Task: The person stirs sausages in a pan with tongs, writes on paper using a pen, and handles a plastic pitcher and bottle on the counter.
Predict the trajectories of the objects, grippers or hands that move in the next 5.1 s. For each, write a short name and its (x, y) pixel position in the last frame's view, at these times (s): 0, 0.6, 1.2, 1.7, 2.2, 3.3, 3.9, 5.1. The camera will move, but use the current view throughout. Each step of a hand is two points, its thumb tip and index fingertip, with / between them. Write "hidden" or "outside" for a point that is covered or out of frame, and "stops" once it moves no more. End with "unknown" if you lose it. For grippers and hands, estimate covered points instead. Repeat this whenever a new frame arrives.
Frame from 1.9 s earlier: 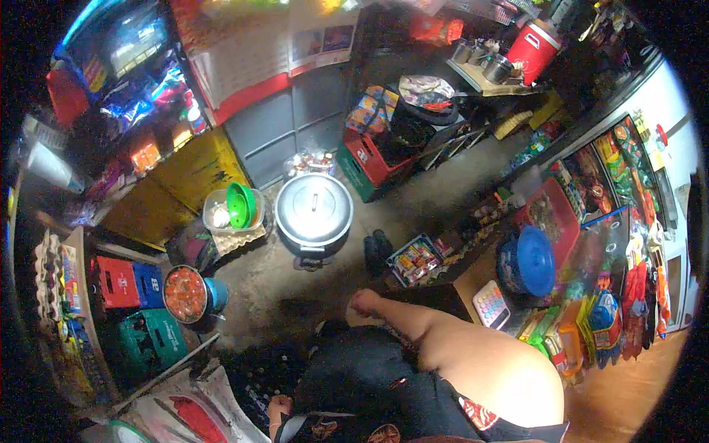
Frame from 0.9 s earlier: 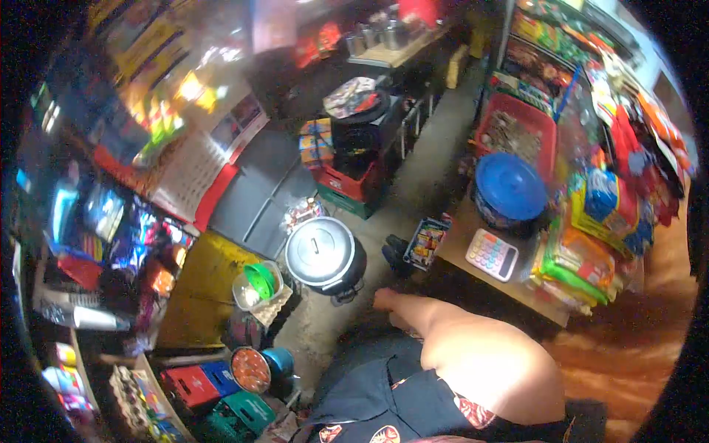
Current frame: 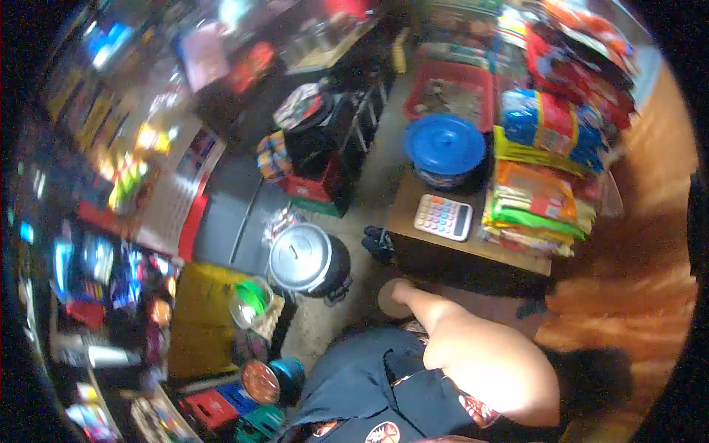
metal tongs with red handles: hidden outside outside outside outside (243, 415) (279, 393) (278, 399)
left hand: (321, 385)/(317, 383) (351, 415)/(348, 416) (377, 425)/(375, 425) (346, 423)/(346, 424) outside (253, 421)/(260, 428) (287, 391)/(288, 396) (281, 396)/(285, 395)
right hand: (392, 296)/(393, 293) (364, 306)/(366, 304) (281, 272)/(277, 265) (331, 342)/(331, 342) (350, 289)/(346, 289) (353, 294)/(354, 293) (388, 306)/(390, 302) (375, 322)/(379, 317)

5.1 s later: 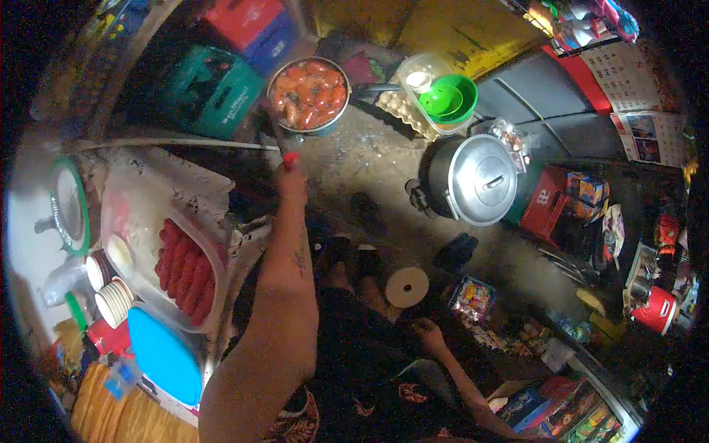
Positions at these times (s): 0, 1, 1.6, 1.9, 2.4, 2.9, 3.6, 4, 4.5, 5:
metal tongs with red handles: (282, 138) (280, 137) (288, 131) (288, 128) (289, 117) (278, 129) (302, 128) (311, 123) (311, 120) (308, 117)
left hand: (294, 158)/(296, 161) (293, 169)/(284, 166) (294, 166)/(287, 159) (293, 158)/(285, 153) (303, 137)/(289, 136) (293, 151)/(282, 148) (311, 159)/(300, 154) (313, 158)/(302, 147) (316, 157)/(306, 150) (313, 149)/(302, 142)
right hand: (413, 326)/(415, 322) (407, 326)/(408, 324) (408, 325)/(408, 323) (404, 323)/(404, 319) stops

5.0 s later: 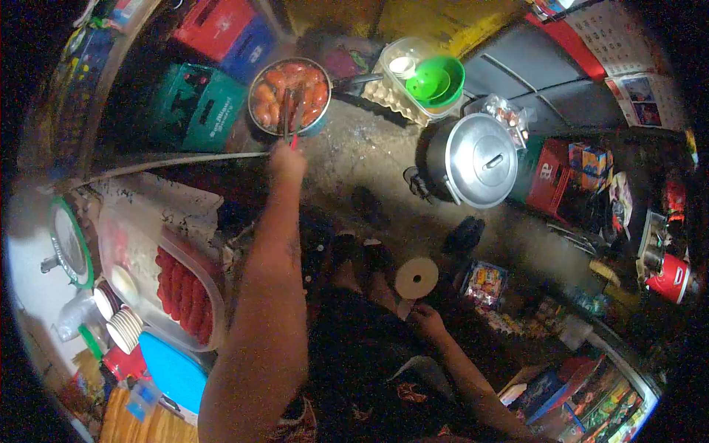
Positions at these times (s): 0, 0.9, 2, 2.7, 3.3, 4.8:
metal tongs with red handles: (291, 120) (285, 143) (291, 166) (285, 167) (288, 160) (301, 149)
left hand: (300, 152)/(287, 146) (283, 175)/(275, 177) (284, 184)/(298, 176) (291, 205)/(282, 195) (298, 187)/(293, 187) (301, 191)/(294, 182)

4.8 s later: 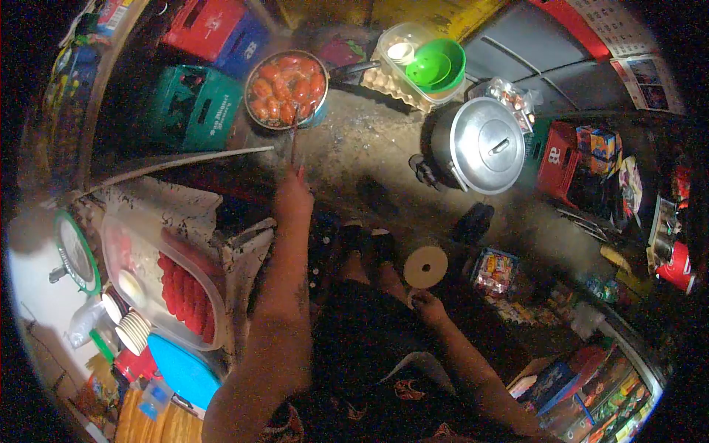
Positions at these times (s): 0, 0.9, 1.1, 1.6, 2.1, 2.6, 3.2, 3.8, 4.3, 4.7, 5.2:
metal tongs with red handles: (299, 142) (290, 143) (295, 148) (291, 127) (295, 122) (295, 125) (306, 127) (303, 122) (305, 118) (310, 121) (314, 128)
left hand: (301, 185)/(293, 176) (293, 175)/(288, 169) (298, 179)/(292, 173) (290, 155)/(285, 151) (297, 164)/(286, 153) (304, 159)/(296, 151) (312, 165)/(301, 159) (310, 158)/(300, 152) (310, 152)/(306, 147) (310, 148)/(311, 147) (314, 153)/(317, 155)

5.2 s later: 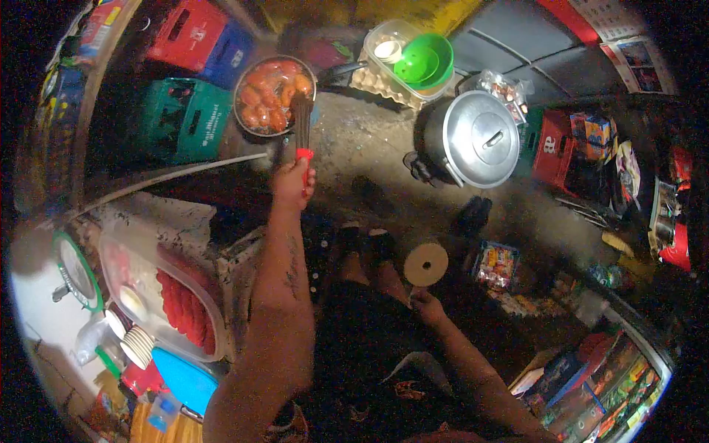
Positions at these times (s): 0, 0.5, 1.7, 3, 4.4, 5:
metal tongs with red handles: (302, 133) (284, 111) (276, 113) (283, 95) (264, 95) (264, 96)
left hand: (304, 158)/(308, 160) (297, 134)/(298, 139) (285, 152)/(268, 138) (285, 119)/(279, 118) (268, 113)/(264, 114) (272, 118)/(262, 122)

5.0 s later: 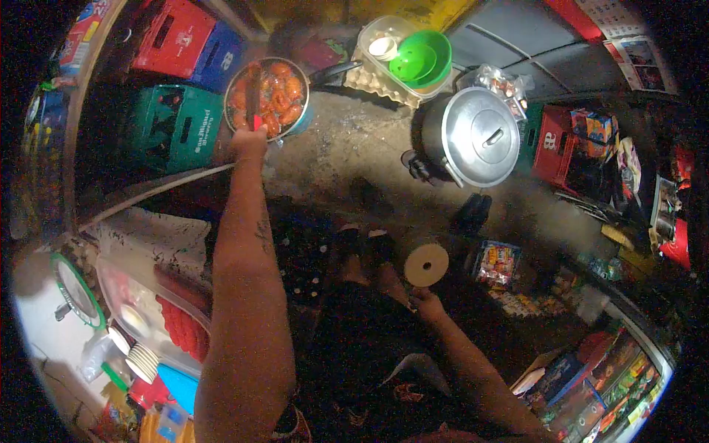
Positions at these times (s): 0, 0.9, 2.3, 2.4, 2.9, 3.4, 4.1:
left hand: (263, 125)/(253, 130) (250, 119)/(238, 122) (259, 123)/(246, 120) (259, 121)/(247, 119) (257, 120)/(248, 125) (255, 110)/(249, 112) (254, 120)/(251, 125)

